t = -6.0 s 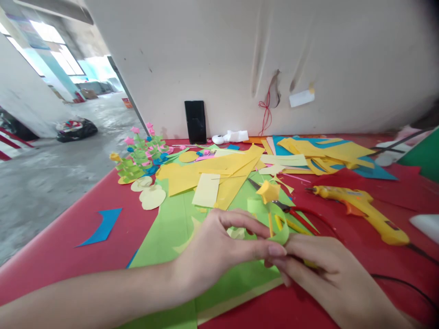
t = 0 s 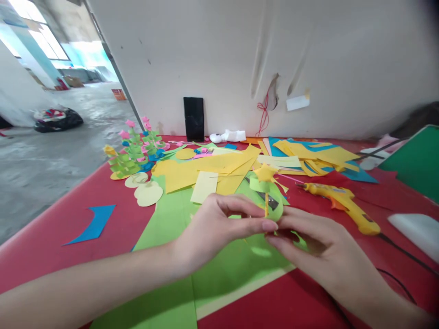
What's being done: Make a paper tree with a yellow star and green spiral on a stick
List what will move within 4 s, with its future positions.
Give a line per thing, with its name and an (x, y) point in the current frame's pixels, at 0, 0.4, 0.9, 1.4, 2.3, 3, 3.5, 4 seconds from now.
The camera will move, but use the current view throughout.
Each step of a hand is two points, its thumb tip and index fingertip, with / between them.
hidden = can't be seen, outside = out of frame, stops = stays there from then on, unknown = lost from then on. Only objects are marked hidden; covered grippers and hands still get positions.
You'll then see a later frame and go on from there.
paper tree with yellow star and green spiral on a stick: (268, 196) (279, 192) (278, 193) (281, 189) (285, 191) (279, 201) (278, 199) (275, 198)
left hand: (277, 228)/(272, 234) (286, 233)/(268, 226) (283, 236)/(276, 229) (276, 232)/(271, 226) (274, 214)/(260, 211) unknown
right hand: (268, 234)/(270, 245) (275, 234)/(271, 245) (277, 234)/(274, 244) (278, 232)/(280, 241) (278, 241)/(280, 250) (277, 247)/(279, 256) (273, 247)/(276, 259) (273, 249)/(275, 259)

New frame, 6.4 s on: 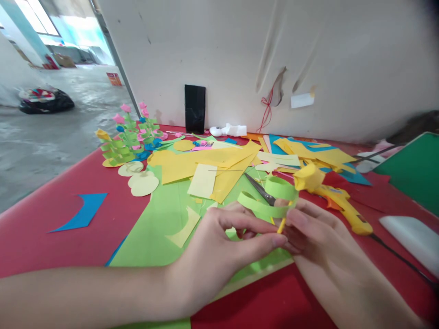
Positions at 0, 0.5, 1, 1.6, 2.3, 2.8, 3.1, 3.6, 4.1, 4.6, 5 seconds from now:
paper tree with yellow star and green spiral on a stick: (287, 197) (285, 198) (282, 198) (292, 185) (291, 177) (286, 185) (278, 172) (275, 169) (276, 174) (276, 177) (285, 181)
left hand: (289, 236)/(289, 247) (287, 240)/(285, 249) (286, 242)/(283, 248) (295, 236)/(291, 243) (292, 231)/(292, 238) (279, 221)/(280, 229) (276, 212)/(275, 217) (273, 204)/(271, 209) (269, 205)/(274, 214) (276, 219)/(283, 222) (275, 211)/(276, 214)

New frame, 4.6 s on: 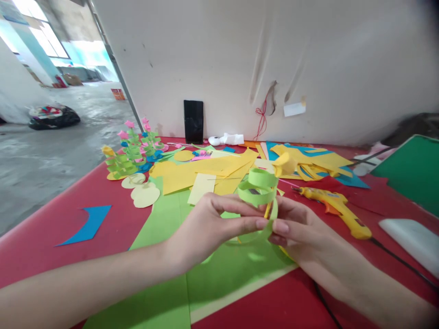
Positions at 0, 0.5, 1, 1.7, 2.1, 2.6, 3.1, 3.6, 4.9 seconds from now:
paper tree with yellow star and green spiral on a stick: (268, 186) (276, 189) (267, 189) (264, 188) (263, 183) (266, 177) (268, 176) (264, 176) (289, 162)
left hand: (270, 226)/(276, 228) (269, 219)/(270, 222) (269, 224)/(266, 228) (267, 215)/(256, 221) (266, 212)/(252, 218) (261, 209)/(254, 211) (258, 206)/(251, 210) (258, 205)/(252, 208) (238, 199)/(248, 193)
right hand: (268, 223)/(264, 211) (268, 218)/(267, 210) (264, 217)/(262, 212) (262, 227)/(266, 223) (261, 222)/(255, 206) (269, 216)/(268, 208) (269, 211)/(267, 209) (271, 208)/(271, 207) (285, 193)/(286, 196)

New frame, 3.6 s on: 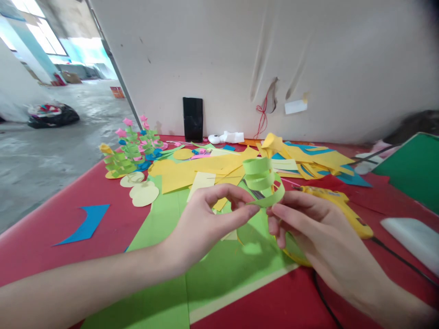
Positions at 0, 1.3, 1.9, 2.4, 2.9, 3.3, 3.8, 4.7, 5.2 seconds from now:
paper tree with yellow star and green spiral on a stick: (265, 175) (290, 160) (262, 192) (264, 207) (270, 175) (268, 176) (260, 186) (254, 186) (250, 181)
left hand: (258, 205)/(252, 208) (238, 198)/(248, 192) (272, 227)/(278, 209) (280, 251)/(279, 241) (227, 214)/(235, 181) (247, 199)/(245, 196) (265, 215)/(259, 210) (258, 208)/(258, 213) (256, 202)/(253, 208)
right hand: (271, 208)/(271, 206) (287, 193)/(287, 195) (264, 226)/(265, 232) (273, 244)/(272, 245) (274, 205)/(273, 205) (271, 209)/(271, 203) (263, 217)/(266, 220) (257, 220)/(256, 221) (257, 220)/(255, 224)

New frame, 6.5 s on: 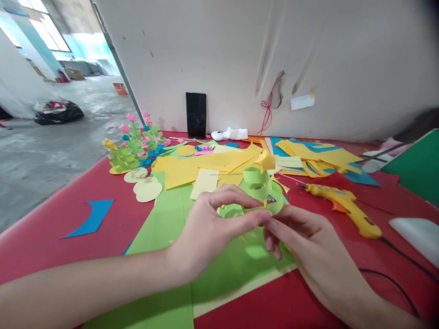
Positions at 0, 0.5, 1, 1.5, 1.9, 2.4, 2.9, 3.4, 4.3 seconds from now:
paper tree with yellow star and green spiral on a stick: (263, 183) (261, 179) (262, 179) (263, 179) (264, 177) (259, 172) (275, 188) (275, 189) (260, 196)
left hand: (271, 213)/(264, 216) (267, 207)/(264, 218) (266, 206)/(263, 216) (265, 209)/(265, 220) (269, 211)/(268, 216) (265, 205)/(258, 206) (273, 226)/(270, 225) (275, 226)/(271, 231) (261, 224)/(258, 230)
right hand: (259, 223)/(263, 229) (262, 221)/(261, 227) (260, 222)/(260, 230) (259, 221)/(259, 229) (262, 219)/(262, 228) (279, 203)/(282, 201) (274, 214)/(276, 216) (273, 209)/(276, 215) (343, 204)/(345, 207)

